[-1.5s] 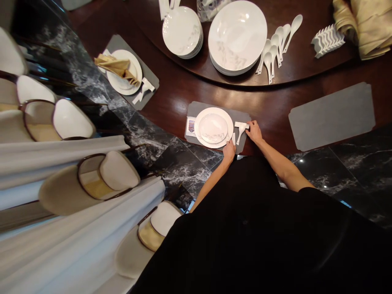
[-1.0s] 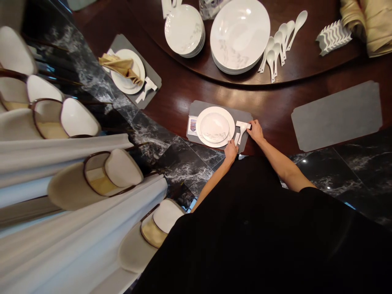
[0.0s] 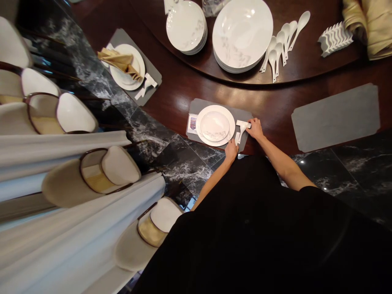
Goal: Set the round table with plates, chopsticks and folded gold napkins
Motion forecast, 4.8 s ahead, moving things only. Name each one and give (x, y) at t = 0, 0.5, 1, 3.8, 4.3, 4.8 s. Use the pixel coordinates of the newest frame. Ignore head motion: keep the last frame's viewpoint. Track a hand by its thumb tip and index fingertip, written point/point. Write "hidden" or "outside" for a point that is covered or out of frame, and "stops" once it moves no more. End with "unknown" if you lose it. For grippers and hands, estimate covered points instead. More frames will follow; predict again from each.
gold satin napkin: hidden hidden hidden outside (376, 196) outside
left hand: (237, 145)/(235, 142) (237, 147)/(233, 144) (237, 146)/(234, 143) (331, 148)/(332, 132) (311, 196)/(312, 195) (308, 182)/(283, 186)
right hand: (246, 127)/(247, 123) (248, 127)/(247, 124) (247, 127)/(247, 124) (386, 156)/(379, 154) outside outside

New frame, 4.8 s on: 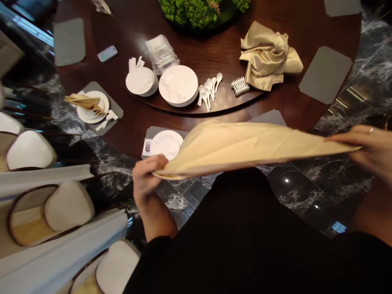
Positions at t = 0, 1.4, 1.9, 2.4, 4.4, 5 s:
gold satin napkin: (251, 147) (239, 143) (239, 144) (238, 144) (216, 127) (265, 124)
left hand: (173, 167)/(162, 175) (207, 142)/(207, 143) unknown
right hand: (339, 143)/(321, 137) (264, 128)/(263, 128) (261, 124)/(260, 123) (260, 124)/(259, 122) (264, 148)/(259, 149) (258, 153)/(257, 153)

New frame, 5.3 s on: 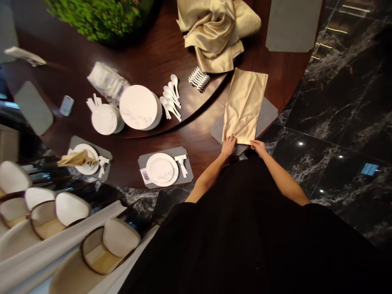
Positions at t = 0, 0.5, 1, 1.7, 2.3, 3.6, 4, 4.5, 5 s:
gold satin napkin: (244, 107) (244, 106) (245, 106) (245, 109) (245, 113) (244, 116) (245, 118) (245, 121) (246, 113)
left hand: (233, 147)/(237, 140) (227, 143)/(231, 140) (229, 137)/(227, 137) (232, 138)/(228, 140) (236, 141)/(231, 143) (233, 135)/(228, 139) (234, 137)/(228, 141) (236, 142)/(230, 143) (233, 129)/(228, 130)
right hand: (248, 143)/(249, 142) (249, 140)/(252, 141) (253, 134)/(256, 137) (255, 136)/(260, 138) (257, 140)/(261, 139) (257, 132)/(261, 133) (257, 136)/(263, 136) (257, 138)/(262, 137) (263, 123)/(269, 123)

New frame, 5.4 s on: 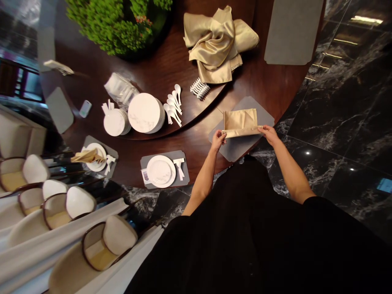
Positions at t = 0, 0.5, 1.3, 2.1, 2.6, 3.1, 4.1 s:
gold satin napkin: (241, 123) (241, 131) (239, 139) (201, 157) (193, 133) (219, 149) (219, 149)
left hand: (228, 132)/(223, 134) (228, 140)/(222, 143) (228, 151)/(224, 152) (172, 183)/(173, 181) (175, 153)/(175, 154) (211, 163)/(209, 161) (217, 162)/(218, 158)
right hand: (256, 128)/(260, 129) (252, 138)/(257, 139) (252, 146)/(255, 144) (235, 159)/(245, 148) (214, 127)/(223, 120) (232, 147)/(234, 143) (234, 147)/(230, 147)

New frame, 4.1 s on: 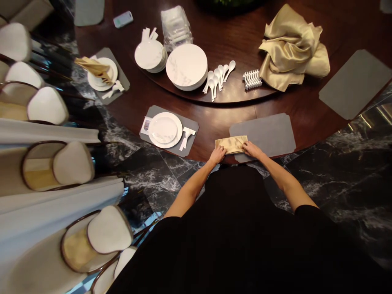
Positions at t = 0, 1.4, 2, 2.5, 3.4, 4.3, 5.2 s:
gold satin napkin: (232, 145) (237, 149) (225, 152) (228, 151) (221, 149) (219, 150) (218, 151)
left hand: (223, 154)/(226, 152) (234, 158)/(234, 153) (229, 157)/(225, 148) (225, 152)/(223, 147) (222, 155)/(226, 151) unknown
right hand: (246, 151)/(242, 149) (227, 132)/(227, 132) (227, 149)/(225, 148) (224, 156)/(223, 156) (228, 153)/(224, 152) (225, 151)/(221, 149) (220, 148)/(220, 149)

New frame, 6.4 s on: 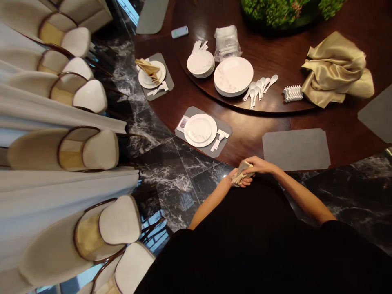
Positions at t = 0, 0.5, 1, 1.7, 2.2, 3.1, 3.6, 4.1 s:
gold satin napkin: (243, 171) (248, 156) (242, 150) (202, 126) (201, 127) stops
left hand: (247, 169)/(251, 175) (244, 158)/(240, 156) unknown
right hand: (244, 173)/(241, 168) (246, 157)/(249, 156) (243, 145)/(246, 147) (243, 143)/(246, 147) (242, 148)/(245, 151) (246, 151)/(248, 155) (243, 152)/(246, 155) (233, 151)/(235, 152)

